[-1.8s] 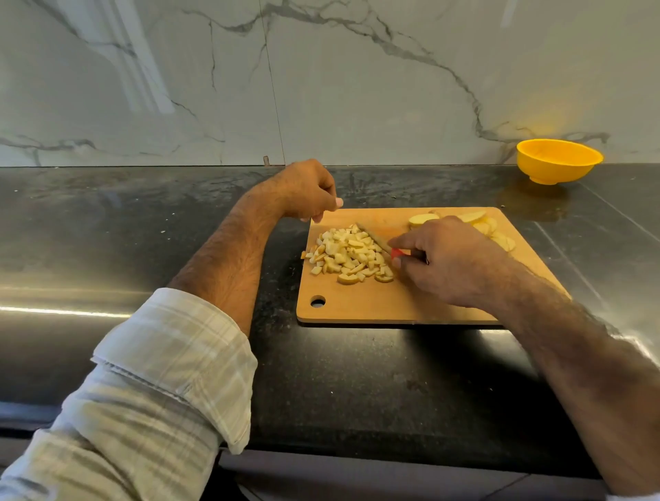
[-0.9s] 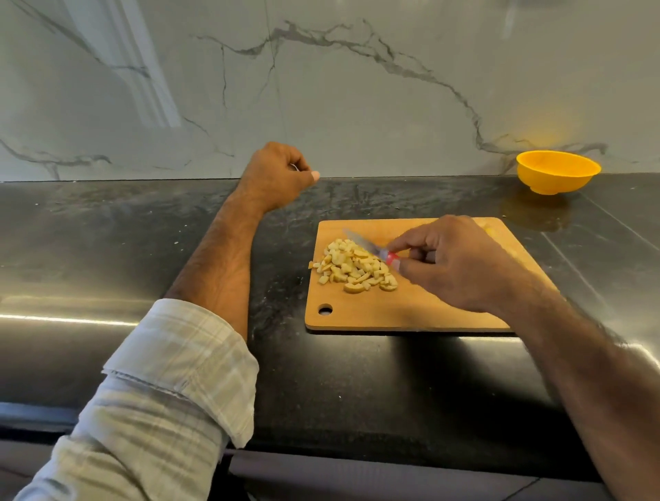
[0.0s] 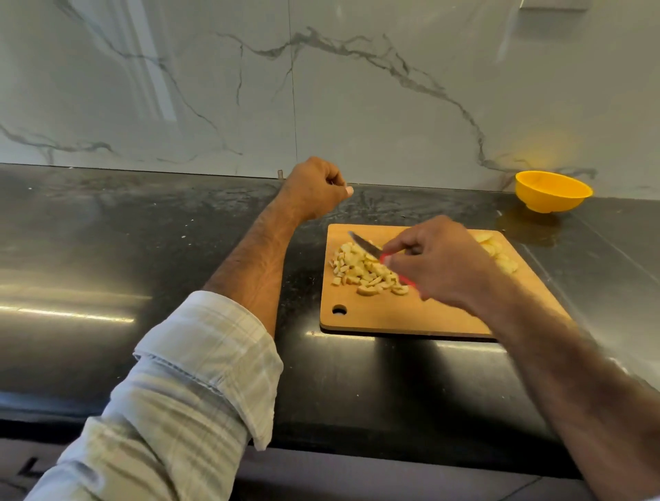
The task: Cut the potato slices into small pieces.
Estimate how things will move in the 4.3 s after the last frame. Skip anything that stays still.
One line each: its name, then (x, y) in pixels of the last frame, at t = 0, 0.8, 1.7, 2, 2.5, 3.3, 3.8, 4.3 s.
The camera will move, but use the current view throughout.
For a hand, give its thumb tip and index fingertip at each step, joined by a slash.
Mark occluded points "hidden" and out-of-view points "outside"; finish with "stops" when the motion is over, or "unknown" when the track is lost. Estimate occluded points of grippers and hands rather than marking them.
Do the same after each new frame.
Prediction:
small knife with red handle: (384, 257) (486, 222) (443, 263) (441, 267) (436, 261) (431, 259) (422, 269) (425, 267)
small stack of potato slices: (436, 241) (439, 240) (411, 249) stops
left hand: (348, 189)/(338, 197) (431, 247)/(453, 230) (395, 245)/(409, 243) (410, 248)/(409, 244) (409, 249)/(400, 245) (401, 250)/(402, 242) (403, 252)/(404, 247) (399, 251)/(403, 247)
right hand: (387, 253)/(380, 251) (492, 217)/(486, 222) (440, 266)/(437, 254) (430, 272)/(434, 253) (430, 267)/(428, 251) (425, 264)/(425, 253) (417, 273)/(423, 265) (423, 269)/(420, 264)

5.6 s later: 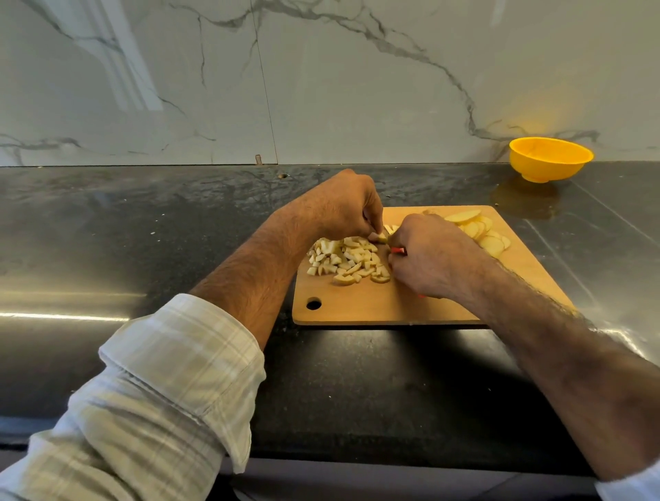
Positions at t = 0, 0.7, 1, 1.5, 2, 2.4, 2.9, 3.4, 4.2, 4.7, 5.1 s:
small knife with red handle: (397, 250) (395, 251) (400, 240) (394, 257) (418, 233) (409, 247) (398, 248) (424, 253) (442, 242) (437, 246) (432, 247)
left hand: (375, 235)/(379, 229) (371, 234)/(376, 229) (365, 231)/(371, 230) (365, 233)/(373, 231) (375, 231)/(377, 222) (364, 212)/(373, 205) (359, 212)/(394, 225) (348, 214)/(384, 224) (390, 235)/(388, 217) (390, 232)/(396, 225) (365, 224)/(362, 212)
right hand: (387, 253)/(391, 247) (387, 256)/(389, 247) (397, 241)/(394, 240) (387, 264)/(392, 261) (414, 234)/(406, 217) (403, 247)/(396, 232) (391, 246)/(388, 233) (420, 253)/(414, 247) (435, 245)/(430, 234) (431, 247)/(427, 235) (425, 250)/(424, 237)

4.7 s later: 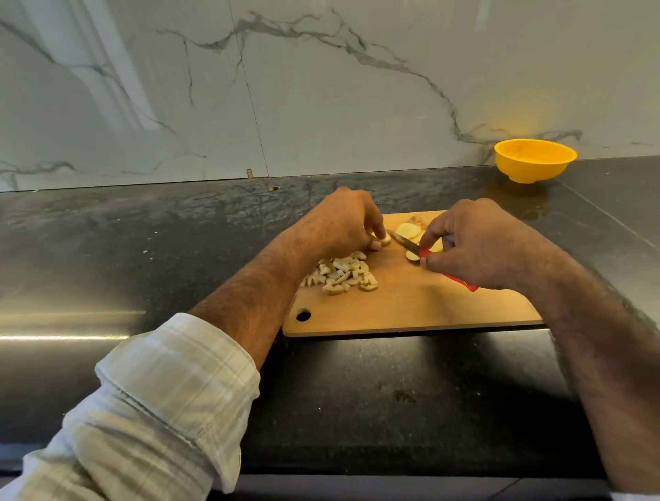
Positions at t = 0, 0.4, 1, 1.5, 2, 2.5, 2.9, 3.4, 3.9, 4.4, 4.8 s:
small knife with red handle: (424, 252) (418, 254) (418, 257) (413, 258) (411, 257) (412, 248) (403, 257) (401, 253) (402, 254) (402, 251) (394, 261)
left hand: (379, 240)/(384, 232) (354, 233)/(350, 221) (383, 236)/(367, 226) (372, 242)/(366, 224) (372, 244)/(378, 228) (370, 243)/(369, 225) (357, 226)/(368, 225) (349, 227)/(355, 224) (356, 227)/(365, 225) (368, 237)/(369, 220) (371, 241)/(368, 228)
right hand: (417, 254)/(414, 241) (411, 257)/(411, 244) (409, 261)/(409, 246) (404, 267)/(401, 248) (405, 263)/(401, 245) (405, 255)/(406, 239) (398, 261)/(396, 239) (397, 255)/(393, 230) (396, 256)/(394, 230) (397, 255)/(393, 230) (387, 269)/(392, 266)

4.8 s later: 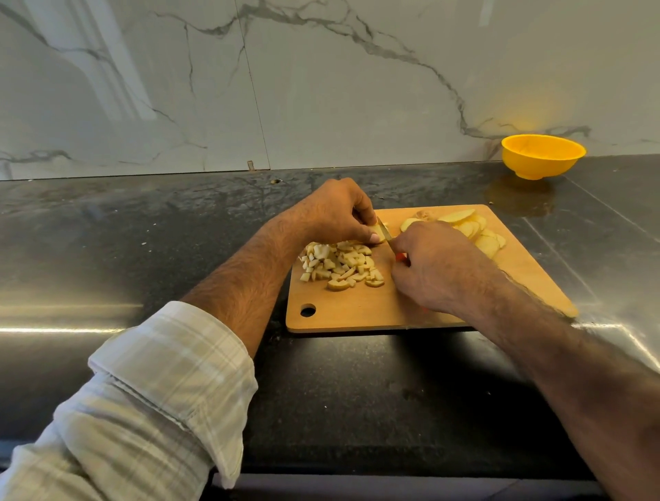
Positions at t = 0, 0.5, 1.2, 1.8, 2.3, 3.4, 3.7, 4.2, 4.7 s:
small knife with red handle: (400, 256) (398, 247) (401, 250) (391, 252) (389, 246) (381, 249) (391, 256) (412, 238) (396, 242)
left hand: (377, 235)/(373, 222) (378, 235)/(373, 222) (374, 237)/(371, 220) (368, 237)/(369, 223) (367, 234)/(368, 225) (361, 233)/(364, 228) (362, 231)/(366, 228) (360, 224)/(368, 216) (362, 222)/(371, 219)
right hand: (394, 265)/(399, 262) (387, 258)/(390, 251) (398, 250)/(393, 245) (378, 261)/(386, 262) (385, 253)/(384, 255) (376, 260)/(380, 256) (386, 257)/(381, 250) (408, 238)/(399, 221) (397, 255)/(393, 243)

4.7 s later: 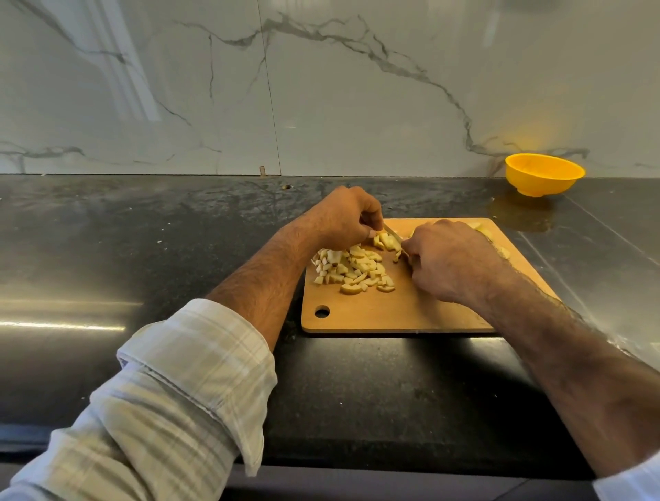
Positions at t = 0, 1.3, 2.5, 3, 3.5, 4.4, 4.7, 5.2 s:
small knife with red handle: (406, 250) (386, 260) (462, 220) (471, 213) (417, 265) (425, 259) (423, 259) (420, 267)
round potato slice: hidden (416, 232) (416, 232) (420, 235) (369, 202) (396, 242) stops
left hand: (372, 230)/(381, 227) (347, 216)/(357, 221) (388, 217)/(389, 214) (409, 226)/(411, 226) (353, 200)/(356, 197) (391, 242)/(391, 234) (390, 244)/(395, 240) (390, 244)/(396, 241)
right hand: (407, 263)/(403, 251) (393, 260)/(380, 252) (458, 219)/(463, 209) (468, 213)/(472, 204) (417, 271)/(408, 251) (422, 270)/(421, 245) (420, 270)/(415, 247) (413, 276)/(408, 253)

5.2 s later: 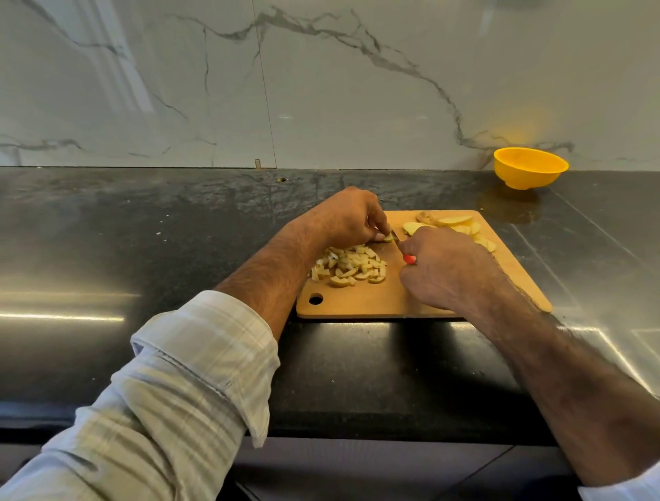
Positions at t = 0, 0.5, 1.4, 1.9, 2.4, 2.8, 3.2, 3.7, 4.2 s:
small knife with red handle: (408, 257) (407, 249) (396, 254) (395, 253) (397, 243) (389, 251) (422, 235) (420, 248) (409, 252)
left hand: (381, 236)/(387, 232) (379, 235)/(384, 233) (371, 235)/(376, 233) (372, 235)/(380, 233) (366, 236)/(372, 236) (366, 236)/(374, 234) (392, 235)/(378, 220) (372, 234)/(380, 230) (372, 233)/(377, 231)
right hand: (401, 266)/(397, 243) (401, 255)/(399, 241) (389, 260)/(388, 249) (389, 260)/(392, 252) (392, 245)/(391, 236) (386, 256)/(387, 250) (419, 237)/(414, 223) (414, 252)/(412, 232) (405, 254)/(399, 235)

